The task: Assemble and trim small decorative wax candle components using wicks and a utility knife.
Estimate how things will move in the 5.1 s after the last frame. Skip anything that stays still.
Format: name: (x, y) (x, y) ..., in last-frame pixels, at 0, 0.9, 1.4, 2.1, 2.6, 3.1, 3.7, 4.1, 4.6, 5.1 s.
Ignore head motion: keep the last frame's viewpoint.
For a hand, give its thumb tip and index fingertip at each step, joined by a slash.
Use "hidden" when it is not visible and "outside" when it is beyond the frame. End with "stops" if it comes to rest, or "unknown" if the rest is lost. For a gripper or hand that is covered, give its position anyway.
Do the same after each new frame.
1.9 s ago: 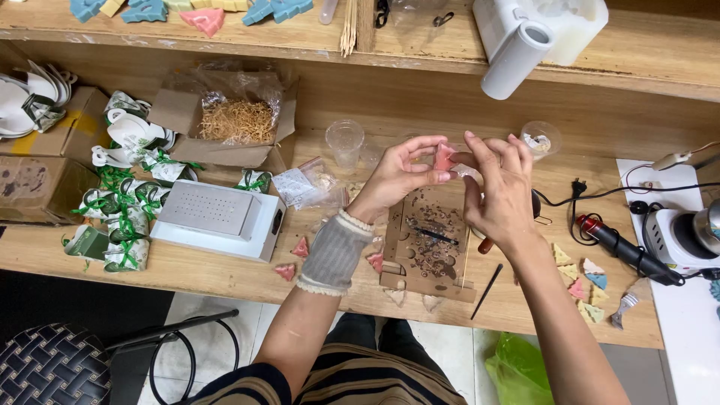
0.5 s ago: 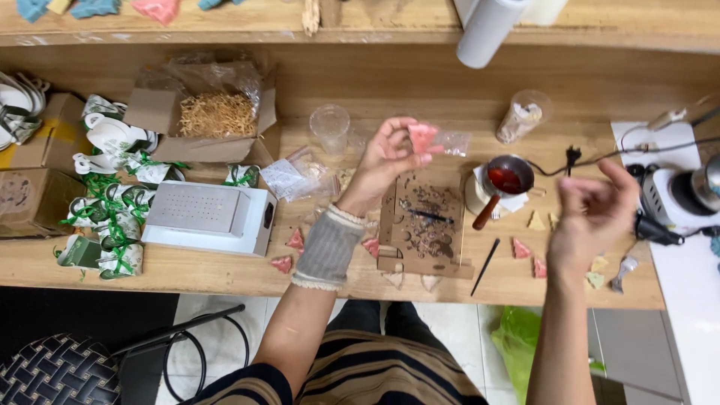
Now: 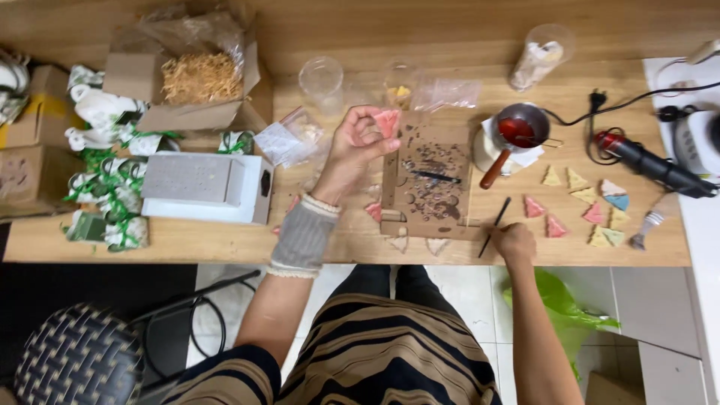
pink wax triangle in clear mold: (386, 121) (347, 187) (333, 211) (333, 211) hidden hidden hidden hidden hidden hidden
pink wax triangle in clear mold: (294, 204) (294, 204) (311, 200) (329, 174) (422, 101) (412, 85) (410, 97) (404, 86) stops
wooden skewer: hidden hidden hidden hidden (471, 234) (600, 194) (455, 93) (422, 123) stops
left hand: (394, 145)/(381, 112) (371, 226)/(358, 203) (322, 206)/(307, 189) (332, 186)/(330, 164) (424, 128)/(416, 86) (406, 112)/(399, 57) (404, 124)/(403, 77) (401, 109)/(390, 65) stops
right hand: (488, 226)/(499, 233) (512, 230)/(519, 233) (521, 231)/(522, 225) (474, 215)/(481, 217) (483, 238)/(484, 247) (501, 154)/(490, 146) (412, 88)/(415, 72) (407, 94)/(389, 62) (397, 89)/(394, 75) (396, 87)/(394, 75)

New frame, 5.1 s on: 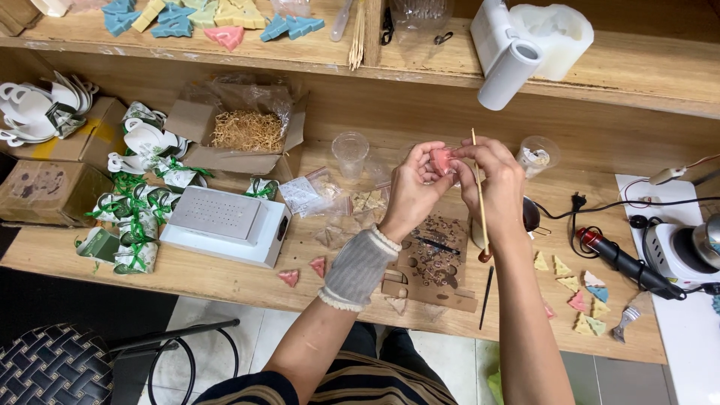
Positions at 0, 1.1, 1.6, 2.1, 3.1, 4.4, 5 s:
pink wax triangle in clear mold: (441, 160) (460, 168) (465, 160) (466, 159) (461, 156) (468, 136) (464, 134)
wooden skewer: (479, 191) (514, 186) (515, 186) (511, 183) (511, 177) stops
left hand: (454, 176)/(444, 144) (454, 163)/(454, 151) (457, 159)/(460, 142) (463, 153)/(465, 144) (455, 159)/(457, 141) (456, 143)/(454, 117) (461, 135)/(463, 122)
right hand: (457, 162)/(458, 154) (474, 150)/(469, 142) (477, 144)/(475, 136) (476, 143)/(474, 136) (476, 139)/(473, 134) (478, 141)/(483, 123) (480, 134)/(476, 125)

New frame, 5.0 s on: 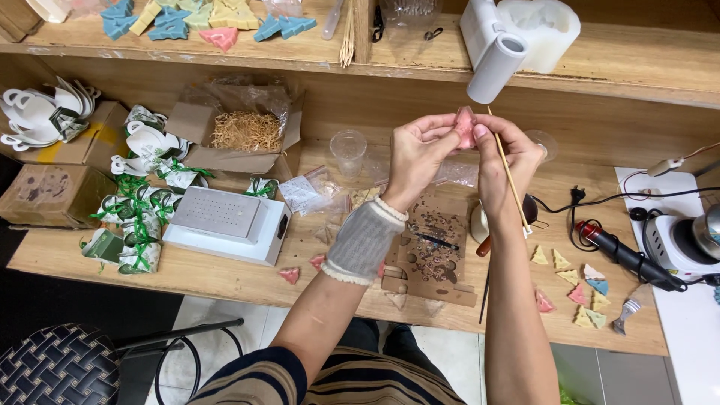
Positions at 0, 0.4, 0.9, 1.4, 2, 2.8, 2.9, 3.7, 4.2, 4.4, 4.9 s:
pink wax triangle in clear mold: (464, 127) (468, 125) (461, 124) (459, 124) (455, 125) (339, 224) (337, 228) (326, 242) (319, 252) stops
wooden skewer: (509, 170) (525, 168) (503, 168) (498, 168) (510, 202) (457, 241) (419, 241) (410, 232) (413, 237) (413, 237) hidden
left hand: (460, 128)/(462, 115) (456, 131)/(459, 117) (452, 129)/(457, 110) (433, 124)/(446, 122) (436, 136)/(440, 117) (327, 233)/(328, 221) (321, 237)/(325, 226) (333, 237)/(328, 225) (344, 248)/(344, 234) (409, 253)/(397, 261) (591, 373)/(564, 374)
right hand: (479, 127)/(475, 118) (488, 128)/(486, 114) (468, 142)/(477, 114) (458, 141)/(478, 107) (472, 165)/(477, 153) (455, 276)/(449, 277) (426, 273)/(425, 276) (423, 271)/(419, 264) (439, 280)/(435, 274) (462, 295)/(460, 306) outside

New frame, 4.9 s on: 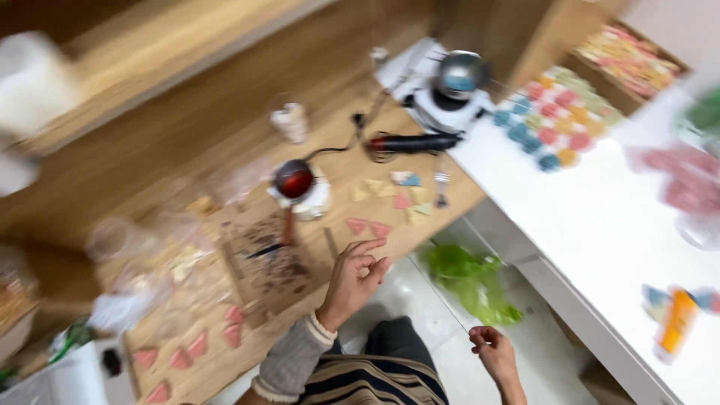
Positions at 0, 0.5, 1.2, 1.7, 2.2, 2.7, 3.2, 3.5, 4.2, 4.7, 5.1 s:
left hand: (388, 264)/(377, 278) (561, 336)/(568, 331) outside outside outside outside outside outside outside outside outside
right hand: (472, 332)/(472, 333) outside outside outside outside outside outside outside outside outside outside

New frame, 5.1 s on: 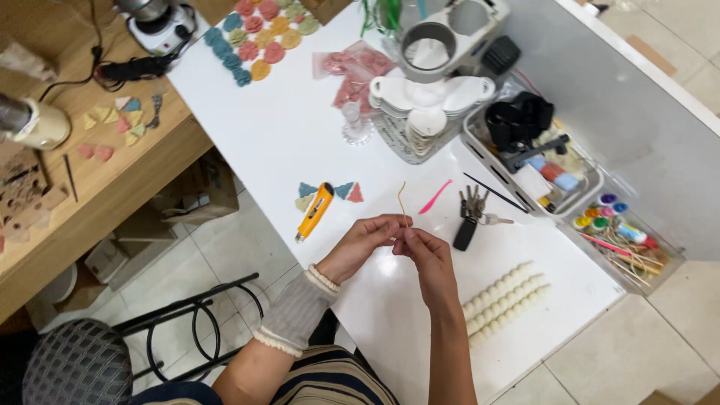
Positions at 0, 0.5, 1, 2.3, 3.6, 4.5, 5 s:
thin waxed candle wick: (402, 205) (192, 222) (58, 294) outside outside outside outside
left hand: (390, 219)/(406, 219) (194, 239)/(204, 234) (60, 312)/(66, 306) outside outside outside outside
right hand: (409, 230)/(392, 237) (250, 250)/(256, 251) (111, 274)/(122, 283) outside outside outside outside

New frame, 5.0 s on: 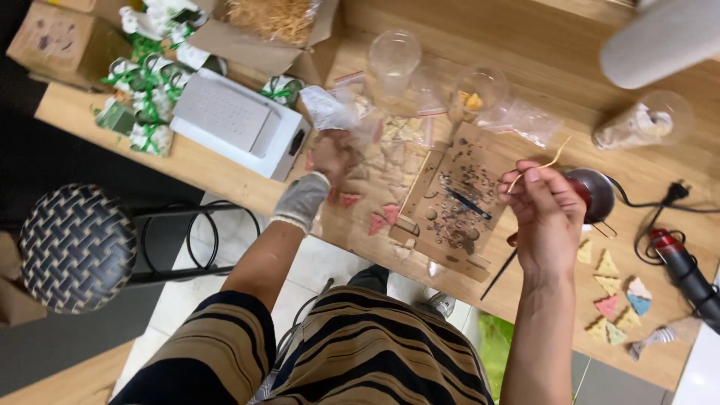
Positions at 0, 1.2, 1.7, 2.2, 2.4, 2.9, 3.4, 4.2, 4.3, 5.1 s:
thin waxed candle wick: (540, 166) (533, 195) (522, 163) (555, 125) (542, 113) (557, 179) outside outside outside hidden
left hand: (352, 153)/(351, 137) (425, 147)/(423, 123) (522, 113)/(540, 75) (505, 96)/(543, 76) (473, 129)/(516, 118) (553, 166)/(582, 178) outside outside outside outside
right hand: (534, 174)/(523, 166) (527, 201)/(522, 195) (515, 175)/(509, 164) (563, 125)/(553, 120) (545, 123)/(522, 118) (551, 209)/(529, 211) outside outside outside outside

